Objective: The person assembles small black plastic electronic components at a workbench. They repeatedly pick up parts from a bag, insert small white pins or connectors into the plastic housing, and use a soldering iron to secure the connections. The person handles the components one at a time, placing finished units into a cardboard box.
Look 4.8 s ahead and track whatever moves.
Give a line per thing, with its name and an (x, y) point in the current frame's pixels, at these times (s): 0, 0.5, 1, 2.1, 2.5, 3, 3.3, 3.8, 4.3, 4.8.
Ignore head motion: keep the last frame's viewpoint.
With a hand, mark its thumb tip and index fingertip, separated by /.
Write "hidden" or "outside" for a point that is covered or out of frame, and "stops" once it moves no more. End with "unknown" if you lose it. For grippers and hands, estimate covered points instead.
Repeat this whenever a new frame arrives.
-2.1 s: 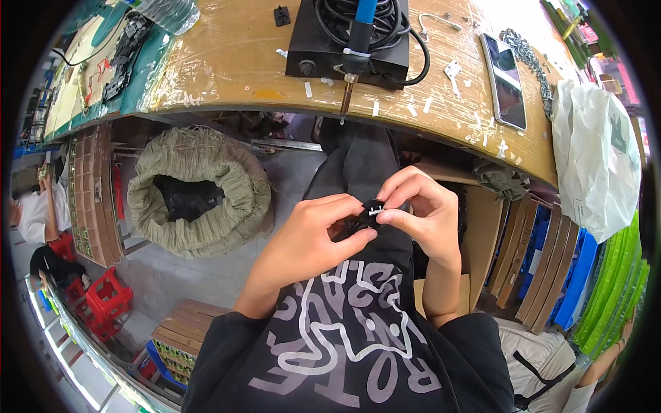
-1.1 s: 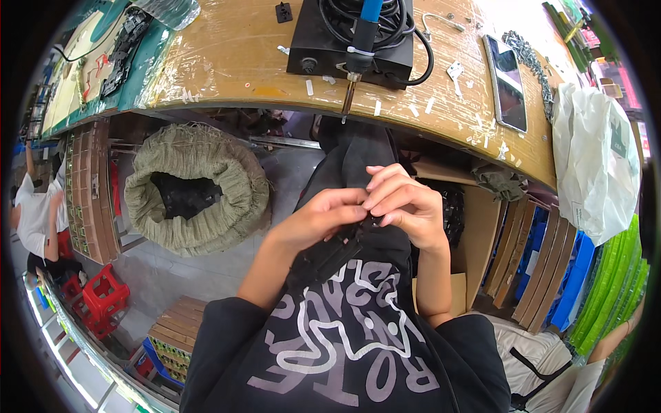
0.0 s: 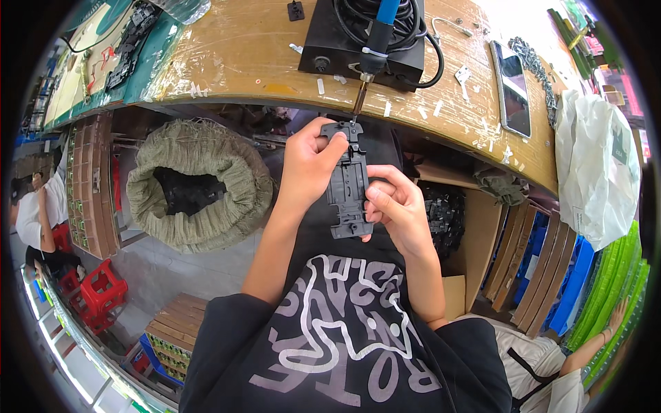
left hand: (344, 135)/(346, 131) (343, 134)/(345, 129) (343, 132)/(345, 130) (343, 127)/(347, 125) (342, 125)/(346, 124) (342, 124)/(346, 119) (321, 130)/(326, 131) (188, 170)/(181, 174) (204, 186)/(187, 180) (210, 188)/(194, 176)
right hand: (371, 190)/(362, 176) (366, 197)/(362, 173) (364, 196)/(361, 172) (367, 190)/(361, 168) (366, 188)/(360, 166) (367, 185)/(361, 165) (364, 191)/(359, 172) (451, 213)/(451, 218) (537, 138)/(545, 132) (519, 69)/(521, 68)

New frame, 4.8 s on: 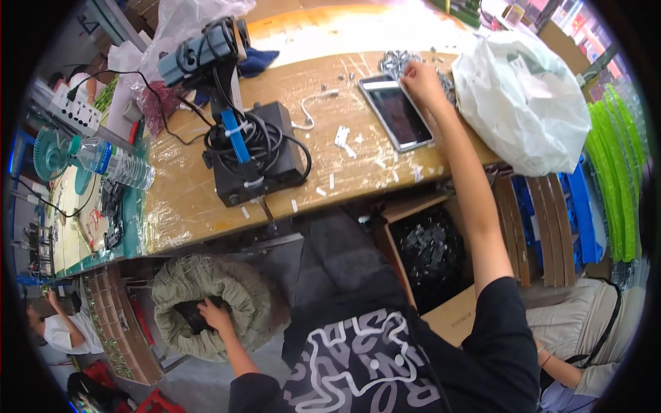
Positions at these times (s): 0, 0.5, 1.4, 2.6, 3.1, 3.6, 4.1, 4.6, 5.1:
black plastic housing: hidden (205, 312) (280, 299) (335, 292) (322, 315) (309, 274) (299, 265) stops
small silver-white pin: hidden hidden (362, 253) (338, 288) (334, 282) hidden hidden hidden hidden
left hand: (221, 306)/(205, 300) (211, 311)/(206, 306) (264, 279)/(262, 275) (352, 296)/(331, 262) (318, 286)/(335, 282) (290, 254)/(292, 243) (278, 242)/(278, 232) stops
right hand: (406, 79)/(407, 77) (420, 84)/(419, 76) (372, 254)/(372, 237) (347, 286)/(344, 279) (338, 278)/(332, 273) (321, 251)/(315, 239) (317, 276)/(314, 264) stops

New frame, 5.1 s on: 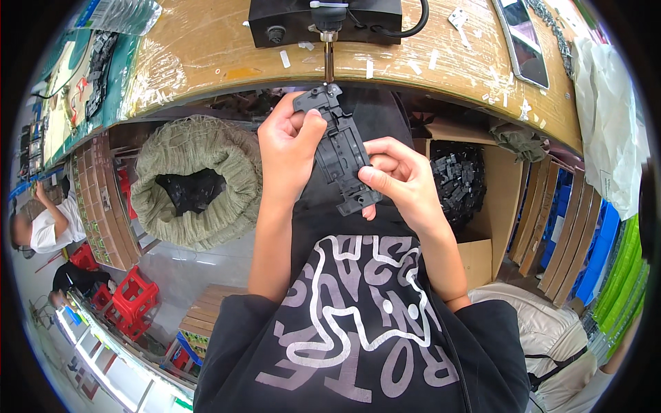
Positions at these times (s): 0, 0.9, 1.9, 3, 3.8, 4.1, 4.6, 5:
left hand: (320, 111)/(321, 97) (317, 112)/(318, 92) (321, 116)/(323, 99) outside (229, 176)/(207, 175) (229, 172)/(206, 170) (229, 182)/(219, 182) (196, 175)/(193, 179)
right hand: (363, 172)/(358, 155) (363, 172)/(361, 156) (368, 175)/(366, 156) (560, 127)/(569, 120) (531, 19)/(531, 14) (538, 19)/(534, 14) (539, 21)/(538, 15) (545, 31)/(545, 29)

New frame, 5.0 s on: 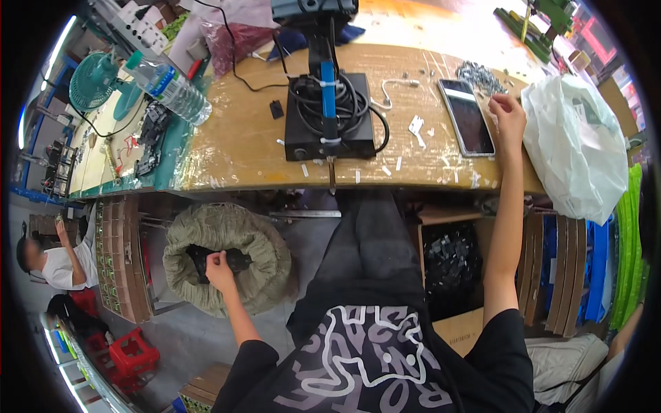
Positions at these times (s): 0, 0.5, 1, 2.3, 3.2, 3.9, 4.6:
black plastic housing: (227, 260) (235, 252) (348, 252) (352, 248) (351, 270) (337, 248) (338, 238)
small silver-white pin: hidden hidden (395, 226) (392, 236) (390, 247) hidden hidden
left hand: (222, 253)/(219, 256) (205, 243)/(208, 242) (333, 255)/(322, 238) (337, 254)/(322, 245) (319, 240)/(344, 244) (333, 215)/(332, 211) (334, 204)/(333, 201)
right hand: (493, 100)/(493, 97) (500, 147)/(504, 136) (399, 230)/(398, 214) (398, 240)/(407, 212) (390, 250)/(387, 242) (446, 119)/(449, 106) (447, 93)/(452, 76)

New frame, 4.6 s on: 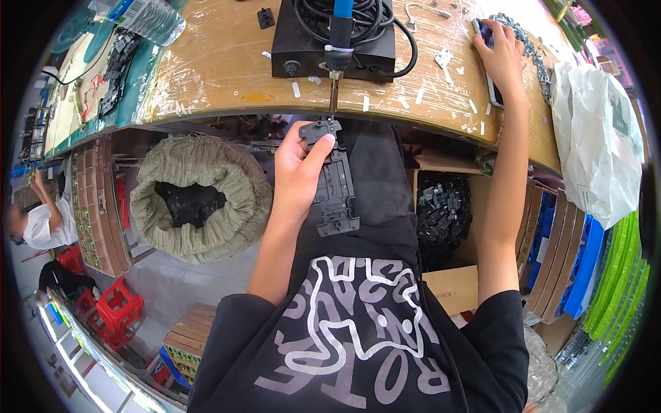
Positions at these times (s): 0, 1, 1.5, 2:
right hand: (478, 37)/(487, 22) (486, 32)/(504, 19) (350, 198)/(345, 178) (350, 198)/(347, 178)

